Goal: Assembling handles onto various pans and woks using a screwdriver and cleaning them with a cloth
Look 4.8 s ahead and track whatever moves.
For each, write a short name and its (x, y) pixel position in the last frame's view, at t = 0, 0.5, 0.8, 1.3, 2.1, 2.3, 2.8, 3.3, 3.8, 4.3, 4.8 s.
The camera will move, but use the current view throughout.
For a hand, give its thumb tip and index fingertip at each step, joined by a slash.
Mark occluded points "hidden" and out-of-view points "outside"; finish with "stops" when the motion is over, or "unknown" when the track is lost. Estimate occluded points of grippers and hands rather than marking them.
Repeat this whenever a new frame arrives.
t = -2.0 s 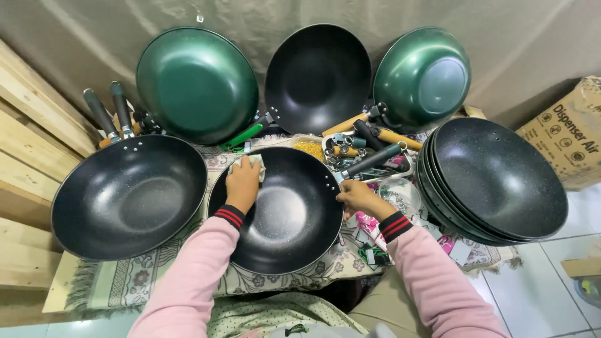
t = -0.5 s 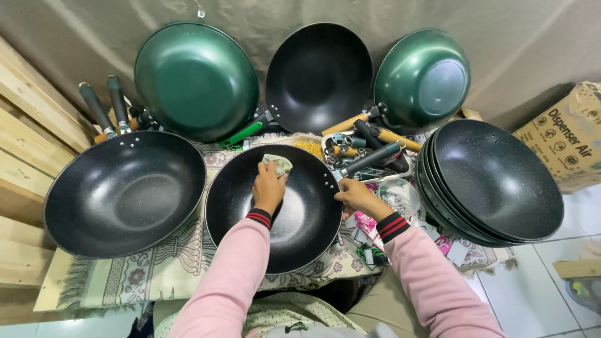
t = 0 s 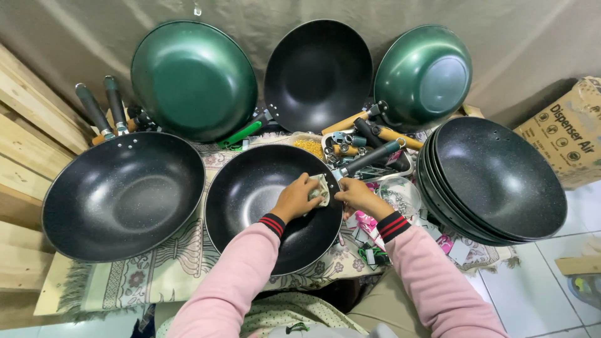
pale green cleaning cloth: (318, 190) (249, 172) (245, 232) (299, 222) (308, 228) (307, 177) (239, 182) (301, 246) (295, 210) (243, 173) (239, 183)
left hand: (322, 199)/(317, 189) (251, 172)/(250, 174) (245, 228)/(242, 220) (293, 230)/(299, 211) (244, 192)/(234, 168) (243, 192)/(235, 169) (242, 181)/(231, 168) stops
right hand: (333, 199)/(335, 198) (333, 199)/(337, 199) (334, 197)/(338, 198) (300, 236)/(292, 209) (315, 239)/(314, 231) (315, 185)/(311, 178) (241, 190)/(240, 175) (304, 258)/(291, 244) (299, 209)/(301, 208) (245, 183)/(244, 169) (235, 199)/(234, 180)

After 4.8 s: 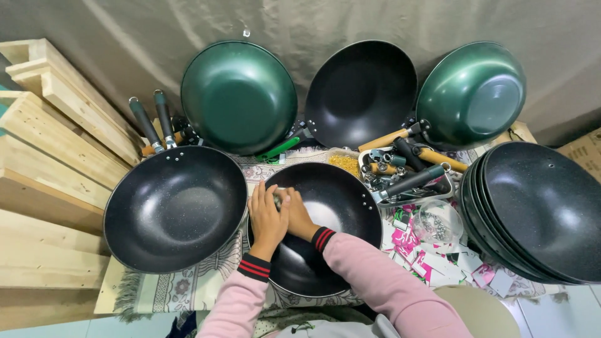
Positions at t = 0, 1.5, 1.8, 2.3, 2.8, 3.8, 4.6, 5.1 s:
green wok with black interior and tagged handle: (316, 228) (315, 226) (322, 232) (337, 227) (354, 229) (333, 220) (335, 205) (330, 200)
pale green cleaning cloth: (279, 198) (415, 188) (430, 185) (445, 174) (424, 93) (348, 158) (367, 135) (316, 213)
left hand: (288, 198)/(275, 187) (294, 204)/(277, 189) (301, 214)/(288, 194) (371, 270)/(363, 246) (334, 209)/(335, 214) (322, 196)/(321, 164) (313, 201)/(317, 171) (298, 192)/(307, 162)
right hand: (275, 213)/(274, 195) (417, 169)/(418, 177) (432, 166)/(421, 152) (408, 152)/(412, 156) (363, 94)/(375, 106) (360, 156)/(349, 130) (373, 133)/(369, 131) (307, 221)/(307, 204)

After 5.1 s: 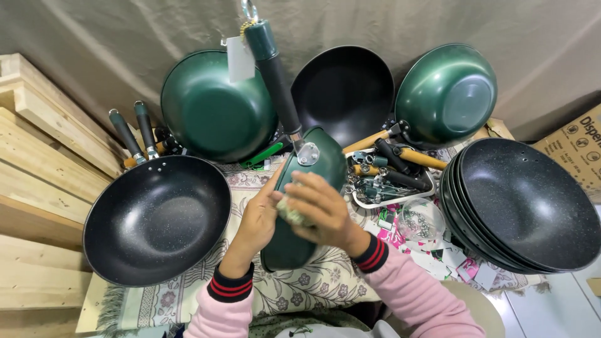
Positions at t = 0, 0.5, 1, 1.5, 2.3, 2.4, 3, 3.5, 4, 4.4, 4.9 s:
green wok with black interior and tagged handle: (305, 197) (309, 207) (304, 203) (291, 196) (287, 197) (287, 196) (293, 208) (280, 201) (289, 188) (284, 191) (294, 192)
pale green cleaning cloth: (293, 210) (352, 138) (347, 144) (310, 193) (334, 189) (335, 189) (317, 128) (325, 201) (299, 214) (321, 248) (373, 222)
left hand: (274, 191)/(284, 161) (285, 202)/(291, 173) (280, 199)/(281, 171) (266, 185)/(262, 161) (255, 185)/(251, 161) (255, 185)/(250, 162) (266, 207)/(266, 180) (250, 194)/(242, 171) (271, 181)/(263, 158) (259, 173)/(249, 150) (281, 190)/(247, 162)
right hand: (284, 219)/(283, 203) (356, 137)/(354, 138) (349, 144)/(345, 145) (305, 207)/(317, 176) (336, 188)/(338, 184) (338, 186)/(332, 187) (315, 129)/(313, 120) (322, 198)/(316, 205) (301, 221)/(294, 195) (317, 252)/(306, 241) (342, 206)/(339, 187)

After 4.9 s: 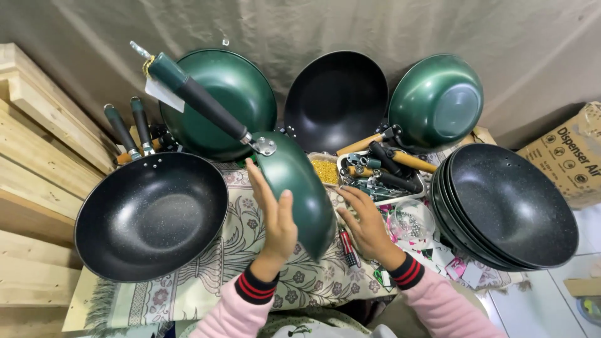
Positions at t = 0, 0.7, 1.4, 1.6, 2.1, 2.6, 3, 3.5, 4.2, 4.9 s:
green wok with black interior and tagged handle: (296, 192) (300, 182) (224, 171) (173, 192) (154, 212) stops
handleless green wok with speckled black interior: (515, 207) (515, 207) (515, 207) (515, 207) (515, 207) (515, 207) (515, 207) (518, 198) (522, 170) (319, 207)
left hand: (283, 190)/(249, 162) (261, 175)/(221, 157) (170, 218)/(136, 206) (123, 240)/(82, 227) (99, 246)/(76, 231) (157, 204)/(148, 188) (366, 176)/(373, 165) (451, 193)/(453, 176) (465, 162)/(441, 152) (252, 204)/(258, 192)
right hand: (339, 209)/(336, 190) (353, 215)/(352, 197) (305, 181)/(302, 188) (254, 183)/(253, 186) (224, 200)/(226, 189) (278, 229)/(274, 219) (435, 182)/(441, 171) (442, 195)/(448, 191) (455, 180)/(457, 180) (380, 186)/(393, 162)

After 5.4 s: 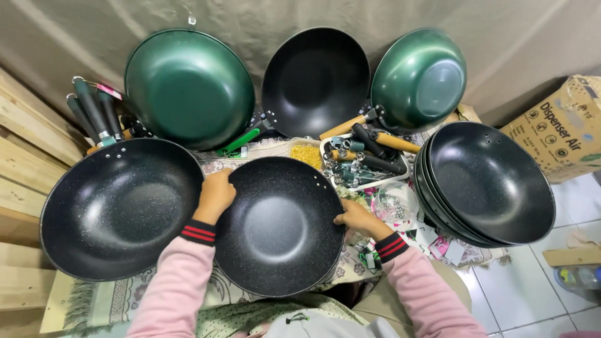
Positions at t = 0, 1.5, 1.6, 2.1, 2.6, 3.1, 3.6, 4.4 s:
handleless green wok with speckled black interior: (277, 226) (272, 219) (272, 219) (272, 219) (272, 219) (273, 219) (266, 204) (272, 211)
metal handle bracket: hidden (344, 172) (344, 171) (348, 154) (347, 171) (360, 159) (351, 160) (305, 177)
left hand: (230, 183)/(232, 172) (330, 171)/(324, 165) (331, 170)/(325, 164) (355, 154)/(345, 147) (340, 174)/(331, 160) (338, 233)/(332, 209) (293, 201)/(291, 196) (253, 188)/(260, 196)
right hand: (335, 220)/(332, 210) (354, 171)/(349, 162) (352, 173)/(348, 163) (352, 165)/(352, 151) (347, 172)/(348, 168) (359, 162)/(360, 161) (348, 167)/(348, 169) (302, 169)/(300, 173)

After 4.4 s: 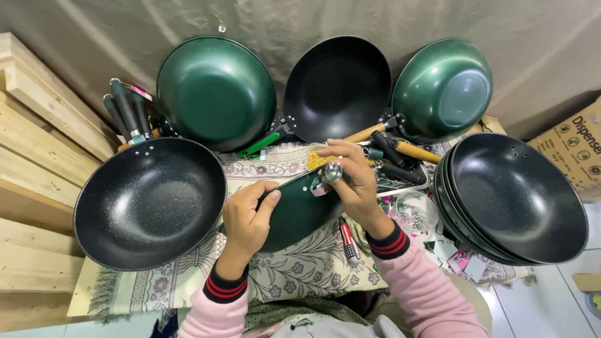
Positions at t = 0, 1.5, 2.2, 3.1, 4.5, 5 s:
handleless green wok with speckled black interior: (291, 211) (277, 213) (281, 217) (284, 217) (293, 216) (292, 217)
metal handle bracket: (326, 178) (291, 184) (287, 196) (290, 195) (297, 199) (296, 202)
left hand: (275, 187)/(281, 195) (251, 196)/(259, 205) (274, 199)/(275, 209) (277, 196)/(279, 208) (290, 209)/(281, 210) (292, 212)/(283, 210)
right hand: (323, 170)/(321, 174) (289, 182)/(300, 178) (288, 191)/(292, 189) (290, 191)/(295, 184) (306, 205)/(310, 185) (304, 207)/(308, 189)

